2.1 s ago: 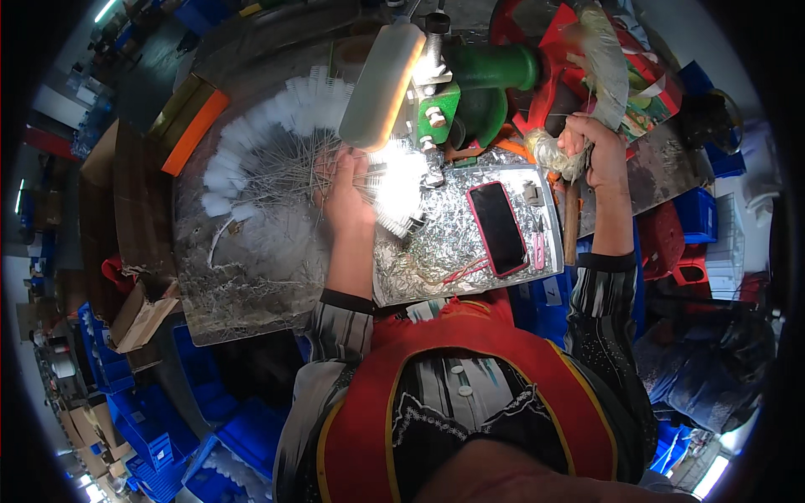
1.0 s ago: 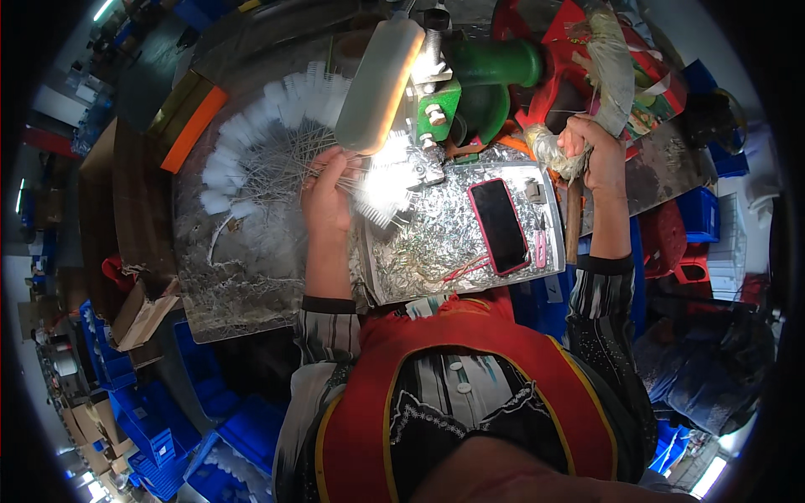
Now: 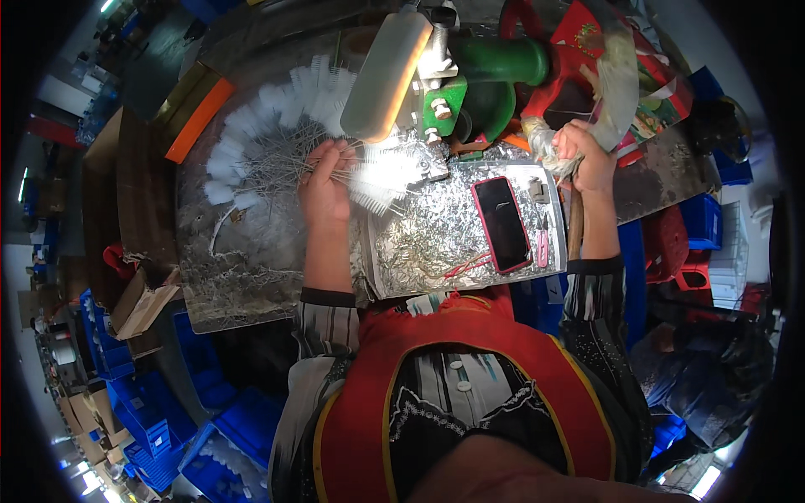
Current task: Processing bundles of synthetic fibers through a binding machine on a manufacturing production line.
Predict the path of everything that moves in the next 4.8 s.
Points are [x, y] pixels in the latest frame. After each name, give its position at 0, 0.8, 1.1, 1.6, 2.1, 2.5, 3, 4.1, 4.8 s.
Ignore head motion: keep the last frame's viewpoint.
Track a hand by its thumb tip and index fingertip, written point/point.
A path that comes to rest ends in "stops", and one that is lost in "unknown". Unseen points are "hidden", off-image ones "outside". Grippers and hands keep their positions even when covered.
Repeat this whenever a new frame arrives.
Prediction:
left hand: [335, 150]/[331, 143] [342, 141]/[336, 134] [341, 145]/[334, 138] [337, 144]/[330, 136] [335, 141]/[325, 132] [361, 153]/[357, 139] [352, 154]/[343, 135] [344, 150]/[333, 137] [345, 148]/[336, 134]
right hand: [570, 127]/[569, 142] [570, 134]/[569, 147] [585, 108]/[592, 127] [573, 125]/[579, 146] [571, 115]/[578, 140] [575, 116]/[582, 138] [578, 120]/[584, 140] [579, 118]/[584, 143] [570, 130]/[574, 151]

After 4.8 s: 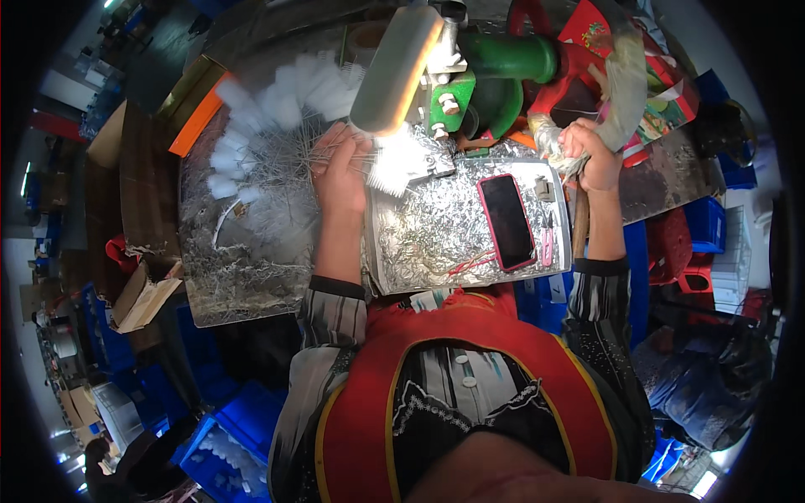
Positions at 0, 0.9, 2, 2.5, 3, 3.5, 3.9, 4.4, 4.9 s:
bunch of white wire-stem brushes: [389, 158] [389, 156] [386, 162] [392, 157] [395, 155] [393, 154] [391, 153] [386, 137] [384, 138]
tape-wrapped curved press handle: [625, 102] [626, 86] [627, 88] [627, 86] [626, 102] [628, 81] [623, 102] [625, 99] [630, 86]
left hand: [350, 142]/[340, 128] [348, 135]/[339, 124] [347, 149]/[334, 134] [352, 141]/[333, 132] [354, 137]/[336, 128] [349, 130]/[333, 124] [355, 131]/[329, 126] [355, 133]/[359, 135] [356, 136]/[355, 133]
right hand: [576, 127]/[580, 148] [592, 106]/[602, 133] [590, 108]/[595, 131] [592, 104]/[602, 127] [575, 127]/[577, 150] [599, 96]/[612, 126] [570, 127]/[571, 142] [583, 120]/[590, 143] [596, 102]/[604, 126]

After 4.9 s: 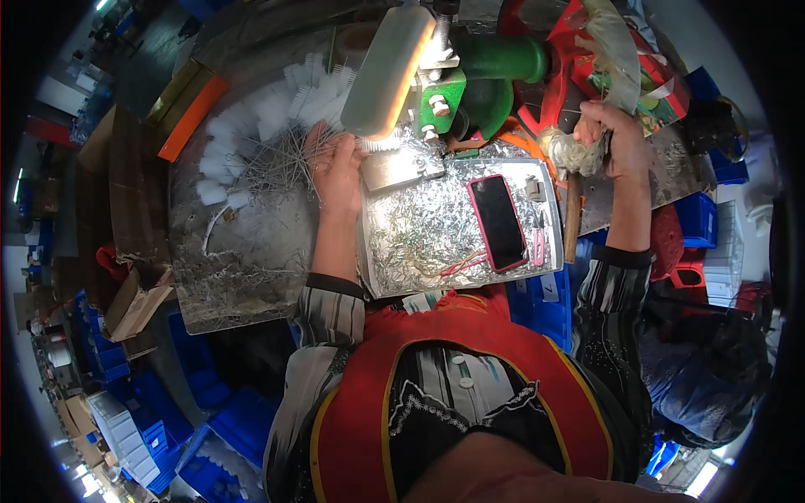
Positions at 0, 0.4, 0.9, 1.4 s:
tape-wrapped curved press handle: [623, 87] [621, 95] [622, 84] [616, 104]
left hand: [348, 139]/[347, 135] [347, 138]/[346, 133] [349, 133]/[339, 129] [348, 131]/[330, 125]
right hand: [589, 103]/[597, 127] [579, 114]/[584, 137] [589, 100]/[601, 129] [562, 130]/[565, 147]

